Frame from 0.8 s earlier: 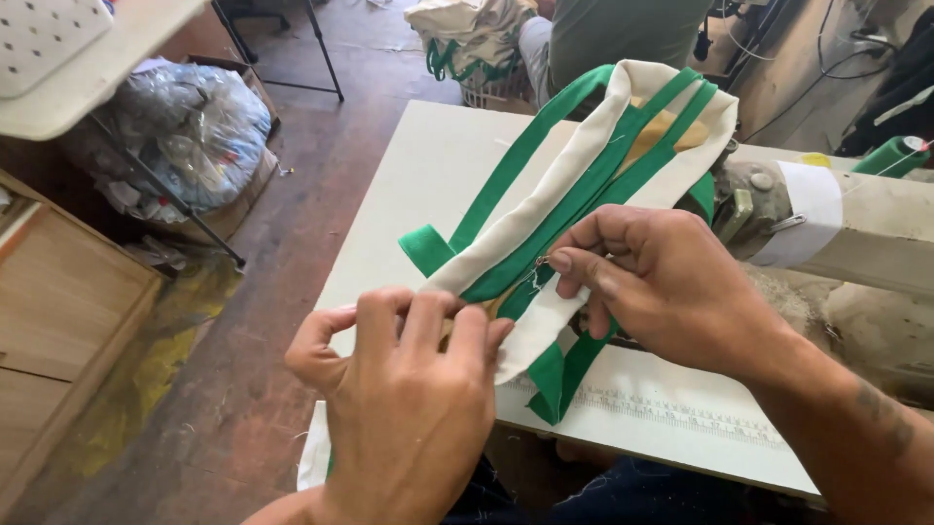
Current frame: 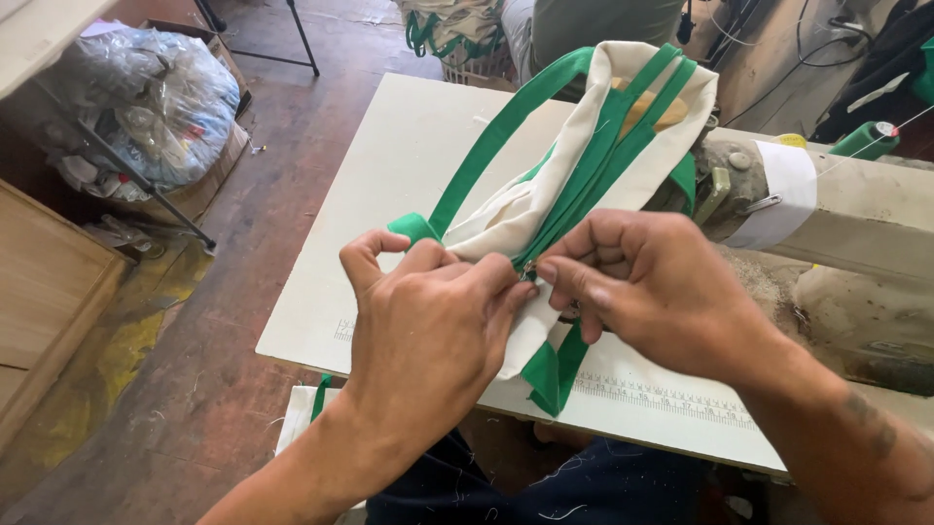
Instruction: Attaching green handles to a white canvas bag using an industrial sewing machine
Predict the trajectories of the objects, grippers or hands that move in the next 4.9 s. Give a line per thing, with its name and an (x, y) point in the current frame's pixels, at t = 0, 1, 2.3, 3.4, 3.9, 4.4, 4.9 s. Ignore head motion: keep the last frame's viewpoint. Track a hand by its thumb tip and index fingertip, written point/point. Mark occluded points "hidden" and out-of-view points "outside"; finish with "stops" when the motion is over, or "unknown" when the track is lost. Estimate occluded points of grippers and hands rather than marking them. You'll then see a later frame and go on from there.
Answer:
white canvas bag with green handles and zipper: (576, 204) (531, 253) (523, 237) (503, 270) (505, 305) (513, 301) (337, 160)
left hand: (527, 277)/(496, 308) (582, 218)/(548, 139) (498, 398)/(479, 356) (435, 368)/(428, 377) (438, 388)/(369, 337) (497, 413)/(466, 424) (77, 193)/(81, 187)
right hand: (537, 276)/(541, 282) (533, 286)/(545, 287) (511, 346)/(525, 345) (651, 150)/(665, 153) (690, 120)/(694, 116) (647, 65)/(660, 59) outside

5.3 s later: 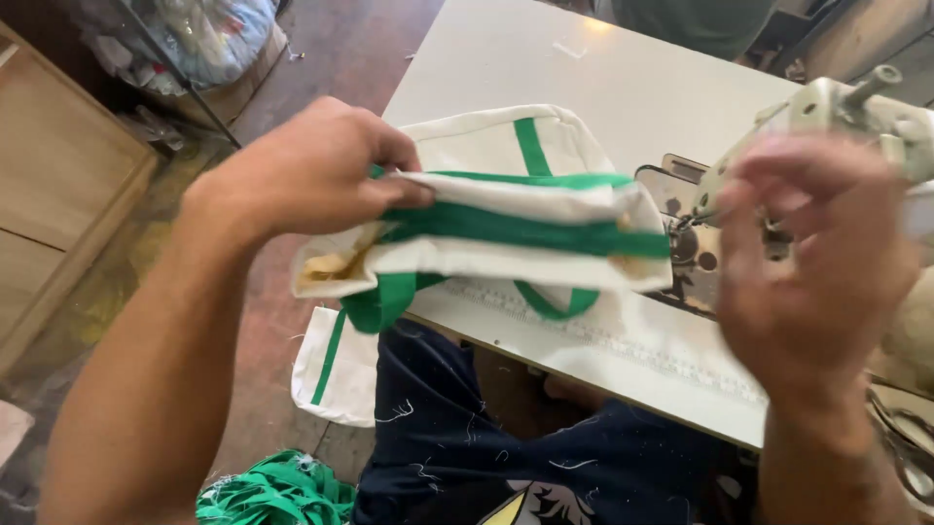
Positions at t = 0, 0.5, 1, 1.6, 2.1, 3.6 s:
white canvas bag with green handles and zipper: (489, 211) (472, 211) (460, 176) (442, 179) (450, 189) (448, 210)
left hand: (425, 191)/(405, 199) (471, 214)/(475, 203) (482, 212)/(490, 175) (468, 200)/(474, 168) (462, 210)/(467, 162) (500, 207)/(489, 149)
right hand: (717, 186)/(738, 165) (488, 339)/(486, 290) (559, 253)/(586, 195) (552, 215)/(571, 199) (641, 315)/(672, 260) (639, 387)/(664, 350)

